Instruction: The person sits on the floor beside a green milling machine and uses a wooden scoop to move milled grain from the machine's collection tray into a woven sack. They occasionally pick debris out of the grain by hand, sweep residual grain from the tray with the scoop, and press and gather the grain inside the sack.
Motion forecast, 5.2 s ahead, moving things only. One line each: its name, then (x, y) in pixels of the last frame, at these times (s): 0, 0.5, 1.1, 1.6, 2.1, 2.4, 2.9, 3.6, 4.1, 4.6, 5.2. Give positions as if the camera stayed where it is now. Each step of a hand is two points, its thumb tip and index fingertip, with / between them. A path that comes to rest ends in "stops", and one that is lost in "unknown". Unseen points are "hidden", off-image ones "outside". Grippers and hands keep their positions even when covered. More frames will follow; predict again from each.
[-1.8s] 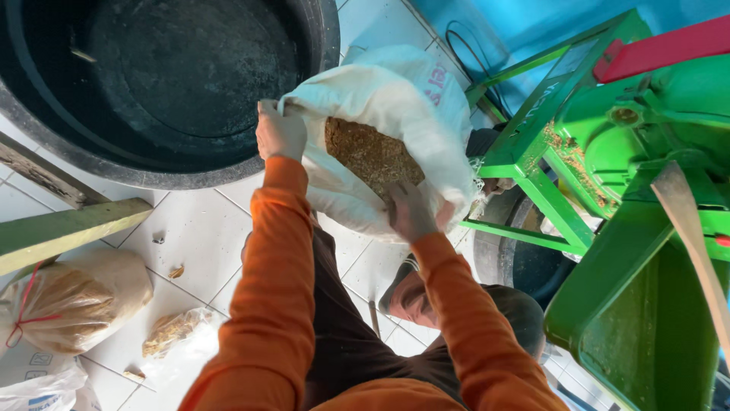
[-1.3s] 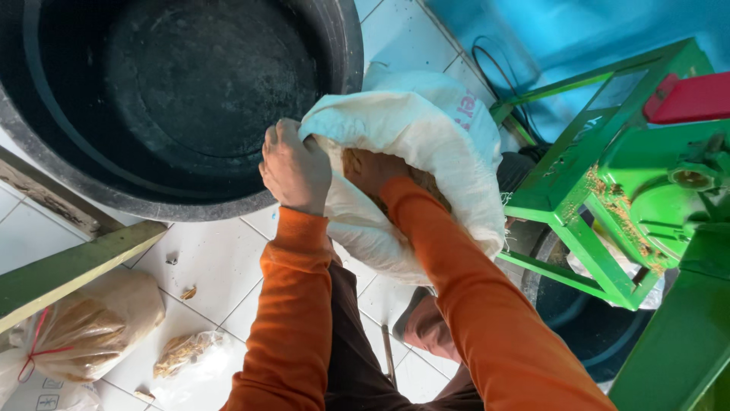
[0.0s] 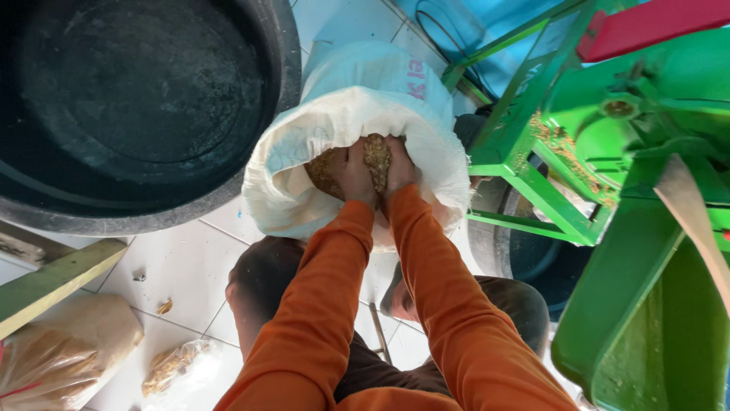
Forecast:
handful of milled grain: (375, 160) (394, 164) (421, 171) outside (621, 259) (598, 266) (585, 279) (600, 296) (596, 289) (598, 284) (585, 292)
left hand: (358, 131)/(359, 124) (381, 138)/(378, 131) (410, 151)/(411, 138) outside (698, 231)/(661, 208) (695, 225)/(667, 176) (637, 236)/(619, 210) (612, 250)/(644, 228) (590, 246)/(622, 232) (563, 256)/(592, 245) (602, 246)/(621, 241)
right hand: (390, 132)/(384, 129) (409, 141)/(392, 134) (439, 144)/(416, 132) outside (679, 234)/(659, 215) (669, 247)/(655, 233) (629, 284)/(644, 263) (643, 305)/(642, 279) (637, 303)/(621, 282) (626, 312)/(634, 301) (578, 281)/(583, 249)

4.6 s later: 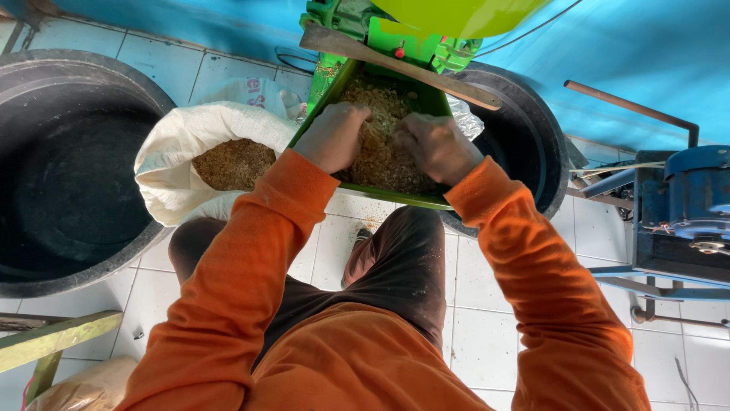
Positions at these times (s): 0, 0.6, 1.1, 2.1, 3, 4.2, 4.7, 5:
handful of milled grain: (381, 139) (382, 151) (382, 137) (384, 144) (379, 143) (364, 143) (366, 138) (382, 145)
left hand: (355, 136)/(368, 118) (355, 110)/(358, 99) (365, 146)/(369, 106) (361, 130)/(354, 123) (340, 122)/(358, 95) (348, 86)/(347, 62) (357, 99)/(355, 72) (372, 150)/(373, 110)
right hand: (396, 144)/(401, 135) (373, 147)/(365, 124) (402, 179)/(387, 133) (402, 112)/(403, 110) (377, 120)/(372, 116) (368, 137)/(356, 121) (381, 162)/(363, 133) (409, 155)/(394, 129)

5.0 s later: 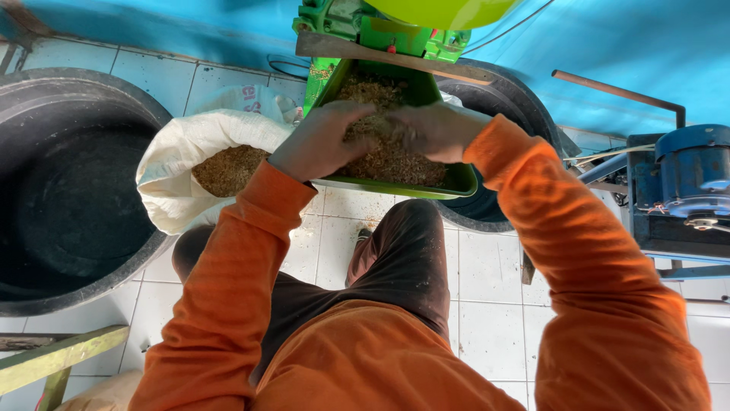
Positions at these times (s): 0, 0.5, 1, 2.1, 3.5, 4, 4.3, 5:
left hand: (373, 147)/(373, 109) (368, 155)/(375, 144) (360, 147)/(369, 137) (342, 132)/(359, 104) (369, 122)/(368, 119) (358, 104)/(355, 100) (347, 88)/(353, 89) (339, 65)/(345, 65)
right hand: (409, 151)/(393, 127) (423, 130)/(408, 122) (420, 142)/(400, 126) (372, 91)/(371, 88) (384, 120)/(381, 121) (433, 92)/(426, 84) (417, 93)/(407, 66) (393, 107)/(373, 78)

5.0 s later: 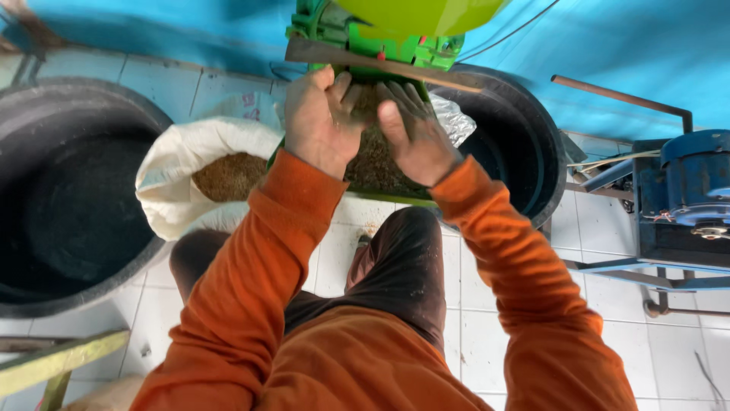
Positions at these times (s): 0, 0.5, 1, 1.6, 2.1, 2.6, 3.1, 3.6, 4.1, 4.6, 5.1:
wooden scoop: (386, 66) (390, 67) (409, 70) (520, 216) (434, 136) (414, 131) (415, 129) (426, 132) (512, 198) (439, 154) (410, 139)
handful of milled grain: (372, 154) (372, 154) (372, 154) (372, 154) (364, 131) (368, 137) (369, 139) (367, 138) (359, 142) (358, 139) (373, 138)
left hand: (328, 73)/(334, 73) (317, 100)/(314, 96) (309, 106)/(306, 101) (334, 128)/(328, 124) (338, 128)/(332, 124) (336, 130)/(331, 126) (334, 128)/(330, 123) (304, 118)/(299, 112) (299, 265)/(310, 249) (331, 201)/(326, 180) (344, 138)/(348, 116)
right hand: (375, 116)/(359, 87) (462, 82)/(485, 64) (479, 101)/(492, 96) (573, 258)/(602, 247) (470, 181)/(484, 172) (436, 179)/(443, 167) (444, 179)/(450, 167) (454, 177)/(460, 163) (598, 268)/(617, 261) (466, 200)/(470, 181) (426, 174)/(428, 161)

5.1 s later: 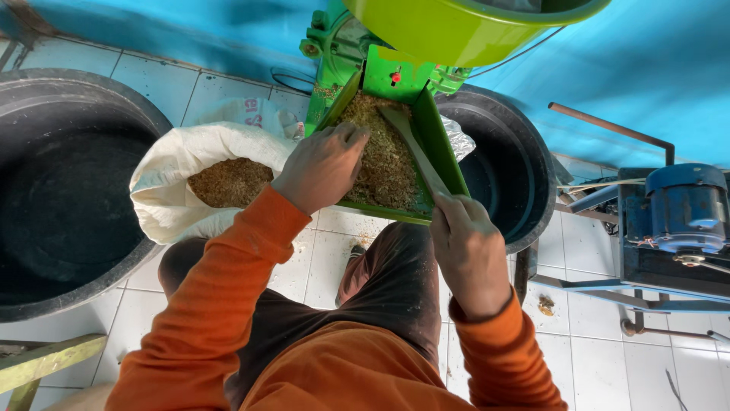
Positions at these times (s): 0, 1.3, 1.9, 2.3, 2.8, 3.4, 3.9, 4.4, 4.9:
white woven sack: (214, 175) (214, 175) (214, 175) (214, 175) (214, 175) (214, 175) (214, 175) (223, 174) (233, 164)
wooden scoop: (422, 162) (434, 171) (417, 152) (496, 190) (512, 239) (449, 165) (438, 165) stops
handful of milled grain: (376, 154) (375, 154) (374, 153) (373, 135) (375, 146) (356, 156) (348, 155) stops
left hand: (356, 157)/(361, 136) (358, 163)/(350, 159) (361, 167)/(354, 160) (375, 197)/(390, 186) (326, 189)/(330, 168) (332, 127)/(330, 120) (249, 196)/(243, 183) (278, 223)/(270, 214) (232, 171)/(218, 170)
right hand: (438, 198)/(441, 185) (456, 218)/(461, 199) (434, 199)/(437, 177) (565, 257)/(562, 235) (599, 299)/(593, 274) (506, 221)/(506, 200) (296, 250)/(291, 240) (252, 202)/(250, 196) (257, 162)/(276, 158)

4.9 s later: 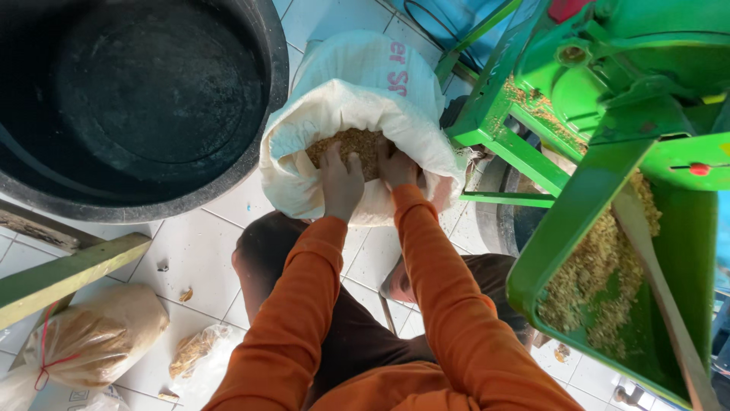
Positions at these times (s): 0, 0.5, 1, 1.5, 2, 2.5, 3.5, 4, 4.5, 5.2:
white woven sack: (359, 131) (343, 116) (340, 109) (354, 129) (353, 131) (353, 131) (353, 131) (353, 131) (353, 131) (347, 138)
left hand: (359, 143)/(340, 132) (353, 67)/(347, 42) (366, 69)/(362, 44) (364, 103)/(355, 98) (365, 103)/(348, 92) (355, 129)/(325, 139) (367, 103)/(351, 91) (365, 180)/(332, 146) (358, 166)/(348, 154) (361, 145)/(358, 146)
right hand: (379, 131)/(397, 128) (371, 76)/(388, 61) (314, 92)/(317, 75) (364, 127)/(371, 116) (376, 126)/(384, 109) (378, 144)/(393, 155) (388, 131)/(391, 113) (363, 187)/(389, 162) (373, 161)/(380, 157) (388, 179)/(391, 170)

